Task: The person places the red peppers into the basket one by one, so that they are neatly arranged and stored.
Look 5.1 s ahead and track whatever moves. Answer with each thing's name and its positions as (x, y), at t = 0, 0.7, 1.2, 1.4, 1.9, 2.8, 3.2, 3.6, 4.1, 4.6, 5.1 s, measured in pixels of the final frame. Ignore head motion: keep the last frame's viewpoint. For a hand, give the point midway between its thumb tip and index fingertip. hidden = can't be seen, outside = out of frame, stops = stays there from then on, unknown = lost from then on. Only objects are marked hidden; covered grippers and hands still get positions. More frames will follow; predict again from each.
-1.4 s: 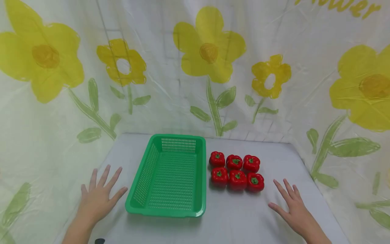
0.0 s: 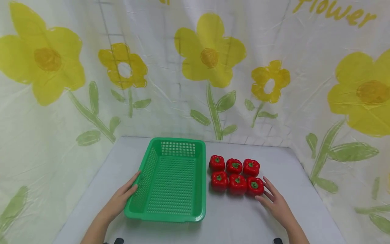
red bell pepper: (255, 186) (256, 186) (257, 186) (257, 187) (261, 184) (258, 177) (254, 173) (249, 170) (241, 165) (234, 162) (224, 158)
right hand: (256, 185) (254, 184) (256, 185) (256, 185) (261, 182) (260, 174) (256, 171) (251, 167) (242, 162) (234, 160) (224, 156)

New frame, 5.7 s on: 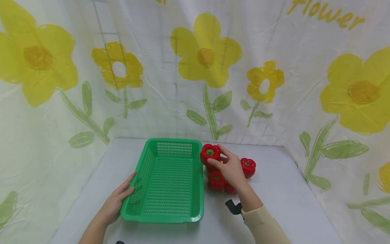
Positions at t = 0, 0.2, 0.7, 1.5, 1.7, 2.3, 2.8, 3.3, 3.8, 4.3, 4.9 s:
red bell pepper: (210, 154) (205, 151) (197, 149) (181, 147) (179, 148) (170, 150) (164, 153) (164, 155) (162, 158) stops
right hand: (210, 151) (205, 148) (196, 145) (180, 143) (177, 143) (168, 146) (164, 149) (163, 152) (160, 155) (158, 153) (159, 152)

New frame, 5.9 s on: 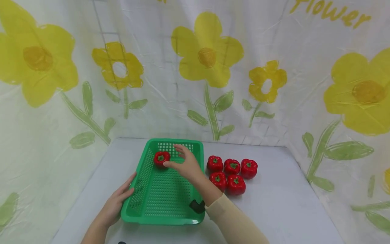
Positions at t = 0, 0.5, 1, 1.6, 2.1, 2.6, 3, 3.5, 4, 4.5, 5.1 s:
red bell pepper: (236, 184) (236, 184) (236, 184) (236, 184) (236, 184) (236, 184) (236, 184) (236, 184) (237, 183) (239, 182) (239, 173)
right hand: (166, 153) (176, 156) (188, 157) (199, 160) (213, 161) (222, 167) (232, 173) (233, 179) (235, 181) (238, 180) (239, 170)

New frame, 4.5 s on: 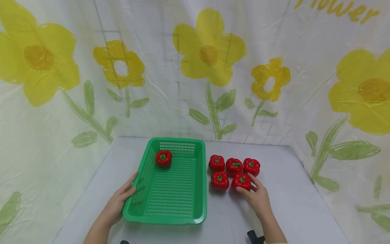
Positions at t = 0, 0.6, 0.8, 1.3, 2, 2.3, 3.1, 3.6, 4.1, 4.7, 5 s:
red bell pepper: (241, 182) (241, 173) (238, 171) (228, 166) (213, 161) (206, 158) (195, 151) (190, 148) (186, 147) (183, 149) (182, 152)
right hand: (240, 180) (241, 170) (238, 168) (226, 164) (211, 159) (206, 155) (195, 147) (190, 144) (185, 143) (182, 146) (180, 149)

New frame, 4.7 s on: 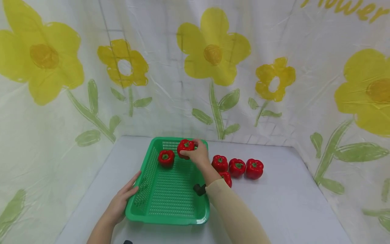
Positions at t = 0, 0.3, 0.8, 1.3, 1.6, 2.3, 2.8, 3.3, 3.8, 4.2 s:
red bell pepper: (186, 149) (185, 151) (183, 155) stops
right hand: (184, 145) (183, 148) (182, 152) (182, 154) (181, 154) (184, 147) (188, 144) (197, 146) (213, 157) (220, 166)

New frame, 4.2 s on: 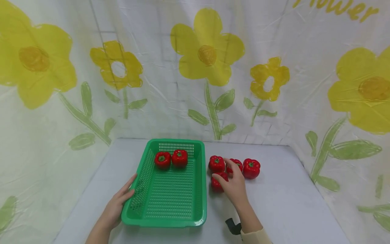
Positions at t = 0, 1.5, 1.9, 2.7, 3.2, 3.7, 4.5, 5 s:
red bell pepper: (218, 182) (219, 182) (221, 178) (214, 165) (204, 157) (191, 151) (171, 161) (160, 170)
right hand: (216, 167) (219, 180) (220, 176) (213, 163) (201, 154) (188, 149) (168, 159) (159, 168)

